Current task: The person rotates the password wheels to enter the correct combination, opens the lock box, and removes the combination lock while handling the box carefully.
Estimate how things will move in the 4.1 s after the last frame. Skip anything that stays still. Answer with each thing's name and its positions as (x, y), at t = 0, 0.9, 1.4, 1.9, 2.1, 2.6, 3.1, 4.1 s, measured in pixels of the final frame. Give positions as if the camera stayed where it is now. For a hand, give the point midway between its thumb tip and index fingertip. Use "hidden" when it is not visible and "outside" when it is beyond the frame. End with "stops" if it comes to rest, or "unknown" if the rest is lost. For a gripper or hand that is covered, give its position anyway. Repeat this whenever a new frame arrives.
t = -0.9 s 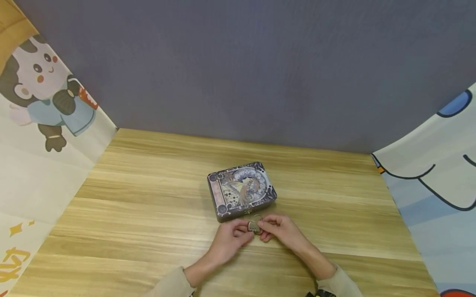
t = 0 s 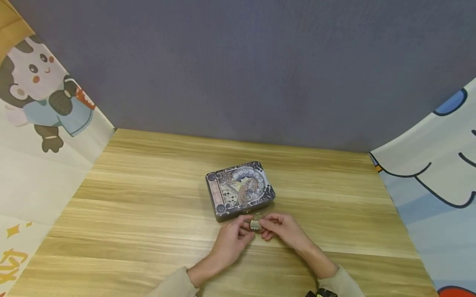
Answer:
small brass combination padlock: (256, 224) (260, 225) (263, 225) (266, 225) (268, 225) (272, 224) (276, 224) (278, 223)
left hand: (256, 229) (259, 228) (262, 229) (266, 229) (267, 229) (271, 228) (274, 228) (277, 227)
right hand: (262, 226) (266, 227) (268, 227) (273, 227) (274, 226) (278, 226) (281, 227) (284, 226)

